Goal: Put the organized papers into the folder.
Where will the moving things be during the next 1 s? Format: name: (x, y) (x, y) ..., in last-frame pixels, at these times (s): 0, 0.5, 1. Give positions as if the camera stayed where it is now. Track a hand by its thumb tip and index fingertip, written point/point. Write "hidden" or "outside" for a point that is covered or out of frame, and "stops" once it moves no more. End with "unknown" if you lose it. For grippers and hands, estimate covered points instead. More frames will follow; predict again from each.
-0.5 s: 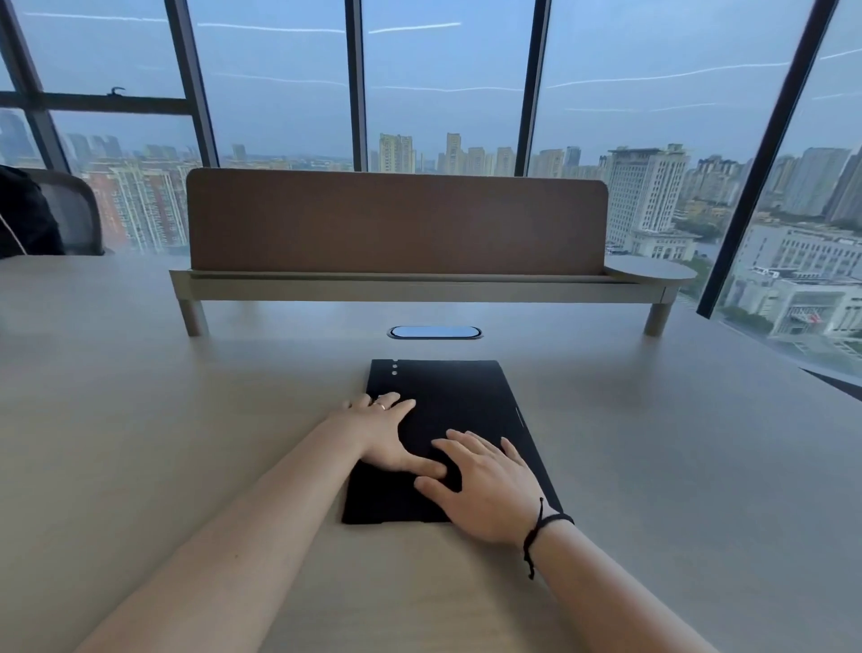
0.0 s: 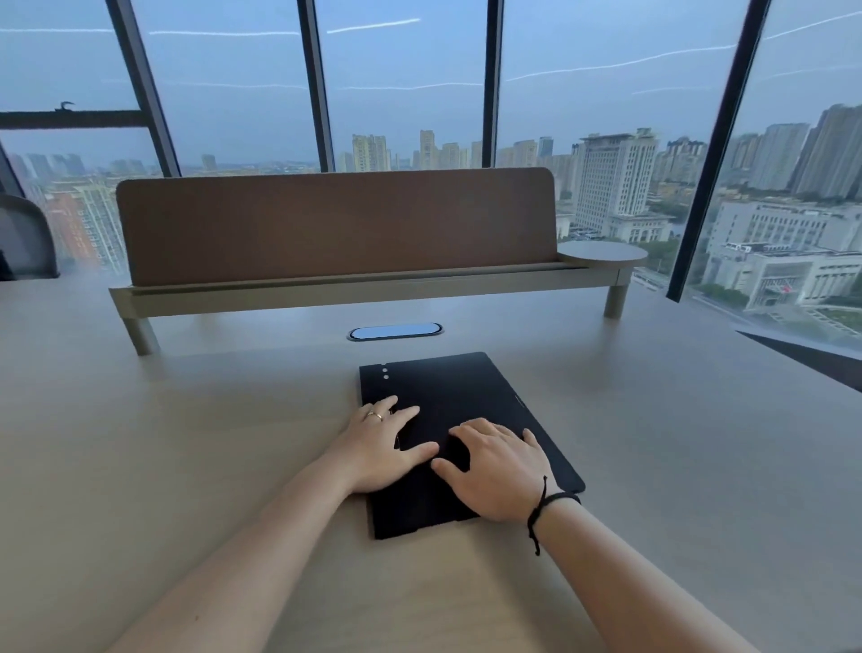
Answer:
black folder: (451, 428) (619, 395) (674, 366)
left hand: (439, 447)/(415, 407) (611, 398)/(577, 373) (670, 367)/(636, 348)
right hand: (434, 454)/(448, 428) (618, 398)/(615, 404) (677, 365)/(673, 368)

